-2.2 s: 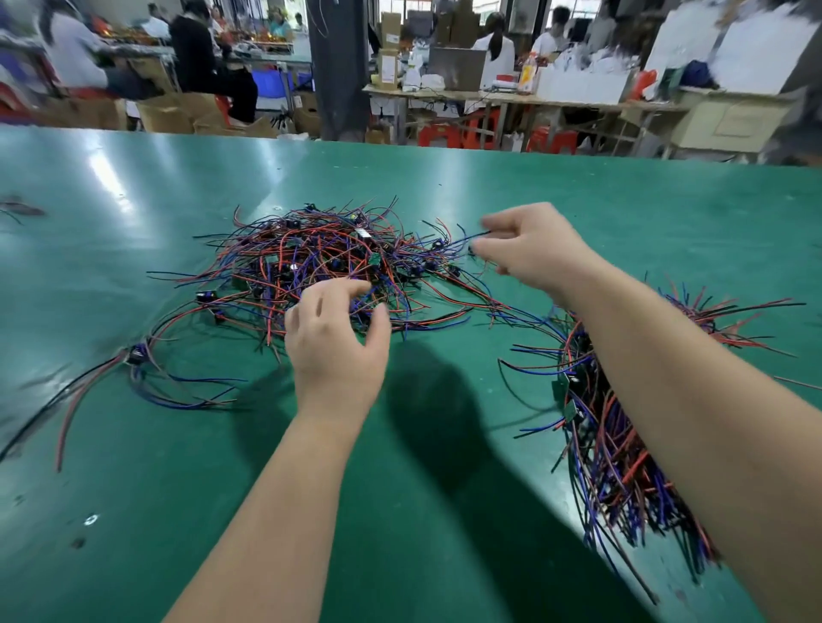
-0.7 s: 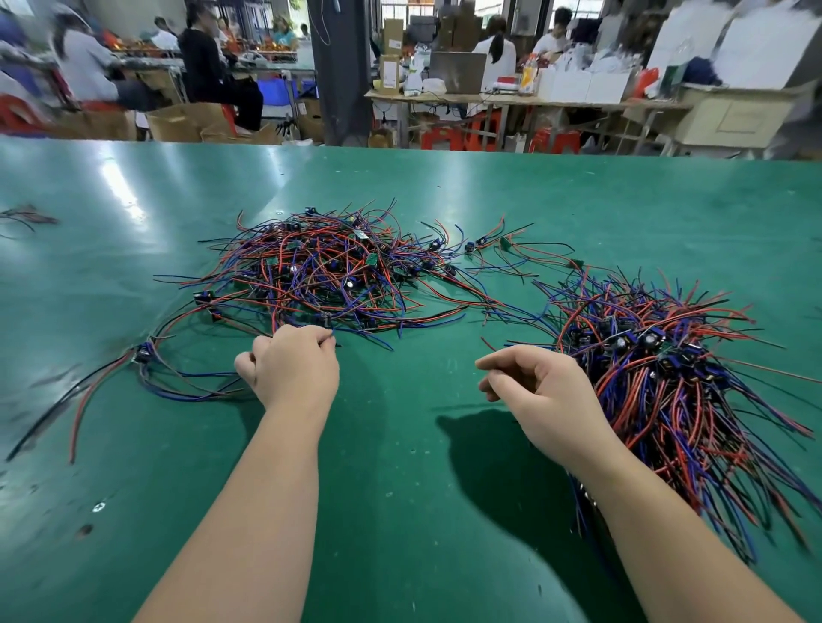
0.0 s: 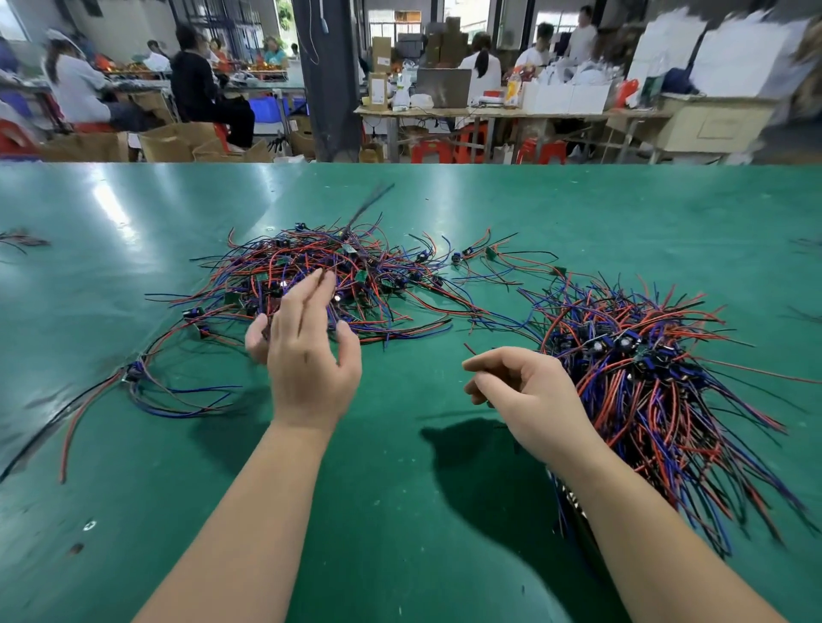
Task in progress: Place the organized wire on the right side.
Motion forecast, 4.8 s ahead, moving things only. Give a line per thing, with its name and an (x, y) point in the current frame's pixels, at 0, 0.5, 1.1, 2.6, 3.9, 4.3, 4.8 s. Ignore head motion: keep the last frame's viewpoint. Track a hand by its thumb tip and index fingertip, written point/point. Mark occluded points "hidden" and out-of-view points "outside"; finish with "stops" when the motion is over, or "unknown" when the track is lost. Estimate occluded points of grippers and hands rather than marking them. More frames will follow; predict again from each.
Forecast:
small circuit board with red, black and blue wires: (344, 251) (410, 312) (465, 416) (438, 346) (479, 430) (477, 347) hidden
left hand: (338, 319)/(326, 275) (406, 330)/(392, 264) (486, 435)/(454, 303) (456, 355)/(428, 348) (493, 449)/(487, 428) (443, 348)/(452, 365) (300, 354)/(304, 346)
right hand: (479, 375)/(462, 370) (492, 354)/(479, 341) (449, 409)/(455, 395) (469, 403)/(468, 393) (569, 310)/(559, 314) (471, 361)/(471, 332) (598, 317)/(603, 287)

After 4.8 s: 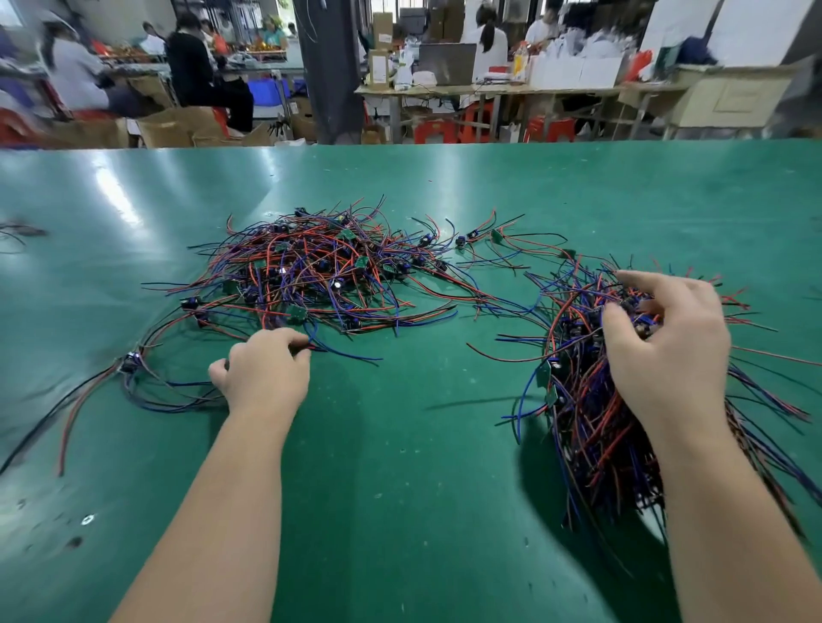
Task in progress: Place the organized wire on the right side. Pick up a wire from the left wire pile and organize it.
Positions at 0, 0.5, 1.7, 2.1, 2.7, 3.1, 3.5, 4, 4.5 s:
small circuit board with red, black and blue wires: hidden hidden hidden hidden (505, 310) (462, 335) (476, 369) (507, 446) (503, 467)
left hand: (300, 343)/(304, 335) (292, 337)/(284, 344) (260, 333)/(259, 349) (419, 319)/(428, 321) (463, 333)/(487, 340) (451, 328)/(464, 330) (472, 353)/(478, 369) (516, 452)/(501, 448) (513, 456)/(550, 438)
right hand: (612, 301)/(618, 270) (599, 311)/(584, 284) (581, 315)/(564, 297) (515, 316)/(493, 306) (532, 323)/(532, 304) (472, 364)/(465, 381) (487, 341)/(458, 347) (579, 297)/(561, 296) (579, 293)/(531, 300)

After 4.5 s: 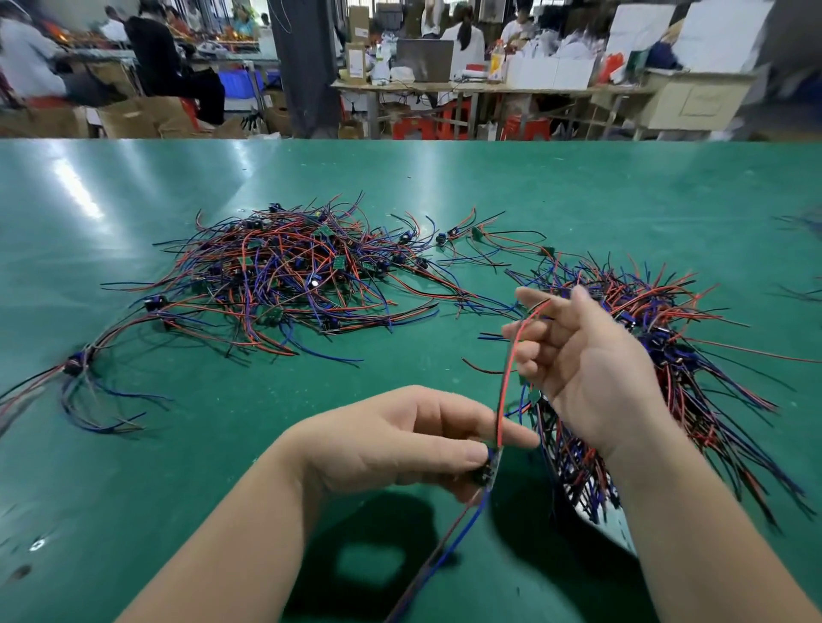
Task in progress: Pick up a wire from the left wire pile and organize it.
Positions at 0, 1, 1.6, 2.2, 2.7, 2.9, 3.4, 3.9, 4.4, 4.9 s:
small circuit board with red, black and blue wires: (488, 468) (481, 355) (474, 343) (475, 344) (492, 385) (494, 393) (471, 392) (494, 449) (487, 448) (445, 363)
left hand: (500, 456)/(536, 436) (488, 378)/(475, 364) (471, 361)/(479, 346) (476, 367)/(477, 334) (480, 411)/(453, 366) (476, 413)/(450, 370) (493, 408)/(483, 402) (506, 477)/(487, 461) (489, 466)/(490, 460) (447, 359)/(460, 344)
right hand: (561, 288)/(514, 296) (491, 328)/(486, 322) (490, 325)/(481, 310) (488, 348)/(464, 341) (484, 361)/(460, 354) (482, 373)/(481, 368) (464, 375)/(469, 374) (538, 303)/(533, 302) (633, 285)/(621, 289) (439, 377)/(435, 349)

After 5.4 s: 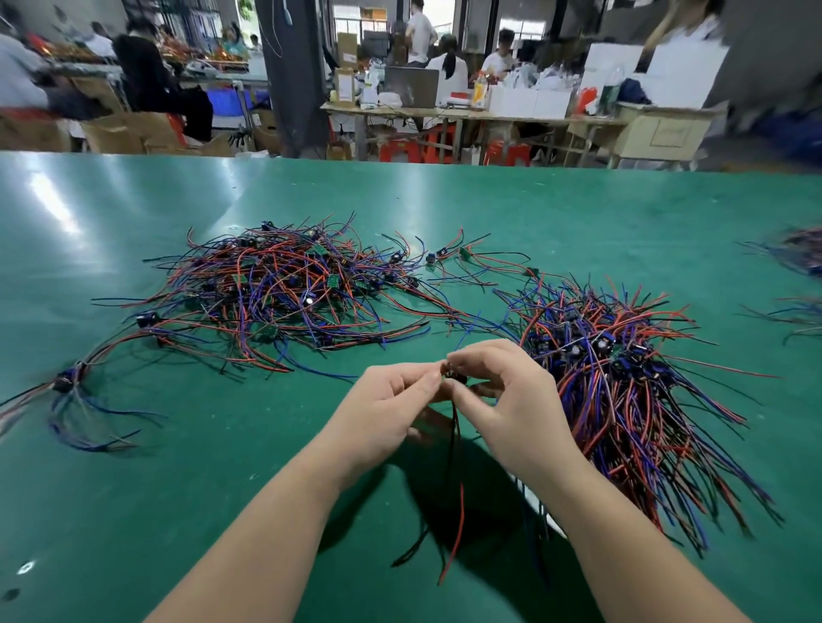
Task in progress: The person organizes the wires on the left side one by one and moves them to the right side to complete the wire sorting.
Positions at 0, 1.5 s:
small circuit board with red, black and blue wires: (453, 375) (592, 320)
left hand: (441, 373)/(467, 382) (375, 336)/(376, 328)
right hand: (449, 381)/(445, 364) (591, 320)/(585, 297)

